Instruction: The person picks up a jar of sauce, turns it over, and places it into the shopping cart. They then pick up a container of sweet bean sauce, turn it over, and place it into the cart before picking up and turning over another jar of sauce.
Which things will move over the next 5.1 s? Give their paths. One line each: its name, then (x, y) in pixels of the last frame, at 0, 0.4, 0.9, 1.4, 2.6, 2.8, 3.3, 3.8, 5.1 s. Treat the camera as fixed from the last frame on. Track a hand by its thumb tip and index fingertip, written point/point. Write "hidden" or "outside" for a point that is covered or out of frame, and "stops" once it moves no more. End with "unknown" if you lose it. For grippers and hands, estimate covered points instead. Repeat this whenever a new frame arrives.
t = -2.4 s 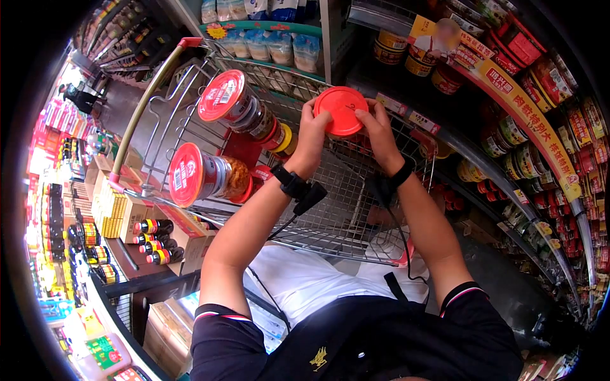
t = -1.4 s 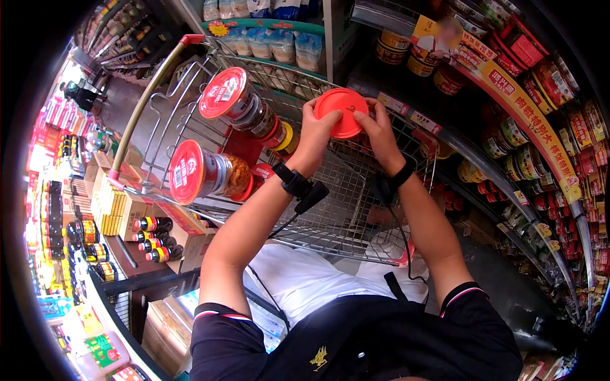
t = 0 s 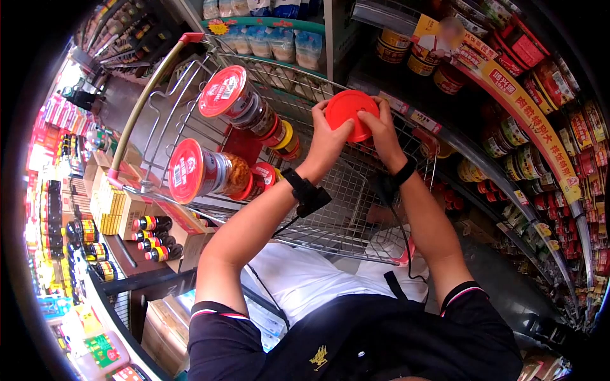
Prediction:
left hand: (352, 120)/(331, 102) (353, 122)/(332, 101) (353, 121)/(333, 99) (354, 121)/(334, 98) (332, 103)/(323, 93) (332, 103)/(323, 93) (343, 109)/(330, 94) (339, 108)/(328, 95) (331, 103)/(323, 94)

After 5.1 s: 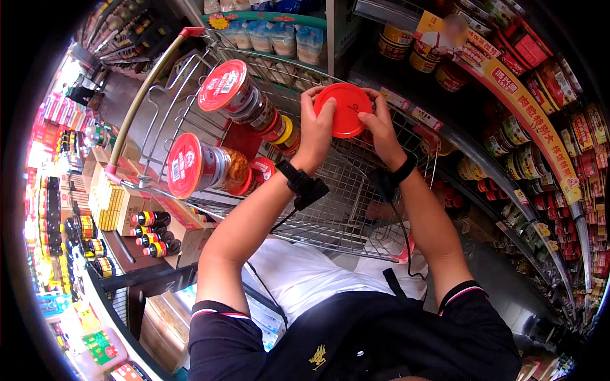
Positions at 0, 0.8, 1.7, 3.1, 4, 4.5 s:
sauce jar with plain red lid: (342, 110) (351, 113) (369, 99) hidden hidden hidden
sweet bean sauce tub with printed red lid: (227, 87) (227, 87) (227, 87) (227, 87) (224, 86) (241, 84)
left hand: (332, 97)/(323, 89) (344, 105)/(332, 91) (367, 112)/(346, 90) (406, 110)/(419, 107) (209, 95)/(205, 109) (226, 103)/(220, 103)
right hand: (363, 113)/(361, 91) (366, 108)/(366, 91) (385, 94)/(379, 89) (451, 94)/(457, 91) (244, 67)/(248, 60) (246, 94)/(247, 73)

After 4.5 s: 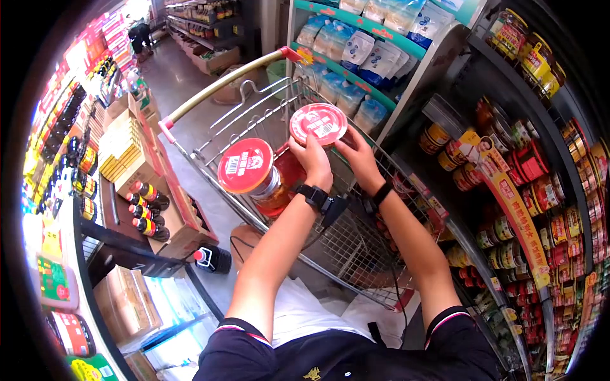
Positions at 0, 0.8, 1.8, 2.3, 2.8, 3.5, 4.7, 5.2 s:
sweet bean sauce tub with printed red lid: (318, 126) (399, 164) (400, 173) (394, 174) (383, 175) stops
left hand: (308, 136)/(297, 132) (392, 167)/(387, 144) (406, 183)/(394, 149) (402, 185)/(388, 153) (390, 174)/(374, 154) (374, 155)/(380, 161) (387, 170)/(368, 158) (386, 165)/(370, 158)
right hand: (337, 140)/(339, 123) (397, 187)/(426, 162) (409, 187)/(417, 173) (415, 177)/(407, 175) (413, 179)/(401, 181) (414, 178)/(399, 180) (405, 180)/(399, 176) (404, 182)/(401, 173)

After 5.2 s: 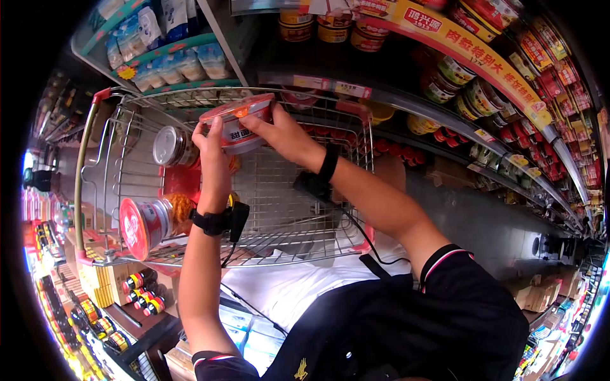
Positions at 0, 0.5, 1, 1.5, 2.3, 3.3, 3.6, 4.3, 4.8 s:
left hand: (213, 119)/(209, 117) (213, 123)/(207, 115) (214, 119)/(207, 118) (221, 121)/(208, 117) (230, 121)/(205, 116) (233, 123)/(205, 113) unknown
right hand: (245, 119)/(248, 103) (242, 121)/(246, 107) (246, 115)/(245, 106) (248, 111)/(248, 105) (248, 111)/(247, 103) (245, 116)/(249, 94) (245, 118)/(251, 91) (247, 117)/(251, 89) (284, 86)/(263, 88)

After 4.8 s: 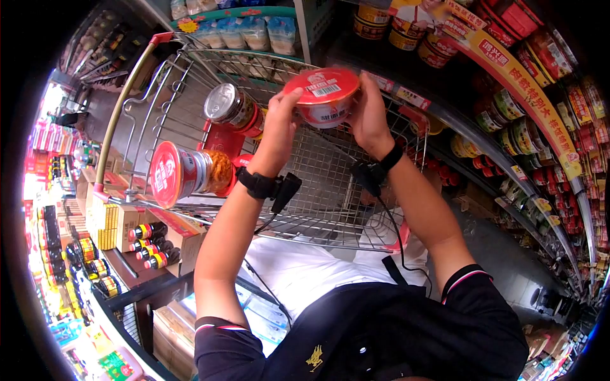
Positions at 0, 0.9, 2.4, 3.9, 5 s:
sweet bean sauce tub with printed red lid: (323, 96) (317, 129) (316, 123) stops
left hand: (295, 89)/(304, 86) (298, 125)/(303, 130) (295, 123)/(291, 115) (286, 108)/(295, 121) (288, 107)/(296, 120)
right hand: (365, 76)/(343, 72) (332, 122)/(330, 121) (332, 114)/(331, 112) (336, 110)/(331, 110) (339, 106)/(333, 110)

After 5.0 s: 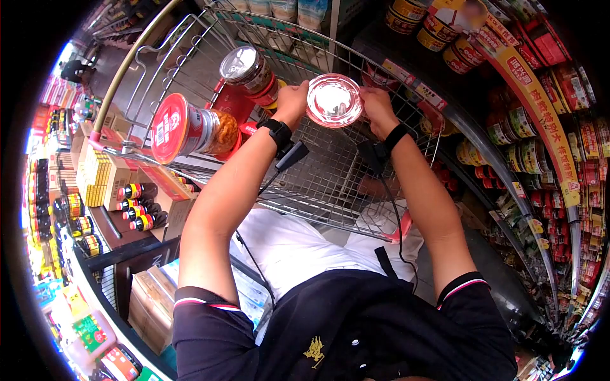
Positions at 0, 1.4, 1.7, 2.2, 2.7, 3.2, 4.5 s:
sweet bean sauce tub with printed red lid: (335, 101) (334, 96) (333, 97) (333, 98) (329, 112) (330, 109) (331, 105)
left hand: (308, 80)/(313, 95) (313, 85)/(307, 82) (316, 86)/(310, 80) (316, 87)/(309, 81) (312, 100)/(304, 97) (311, 101)/(305, 94) (310, 94)/(311, 92)
right hand: (360, 88)/(352, 91) (358, 93)/(360, 83) (358, 93)/(359, 82) (358, 93)/(358, 81) (347, 104)/(350, 99) (350, 101)/(351, 96) (353, 103)/(355, 94)

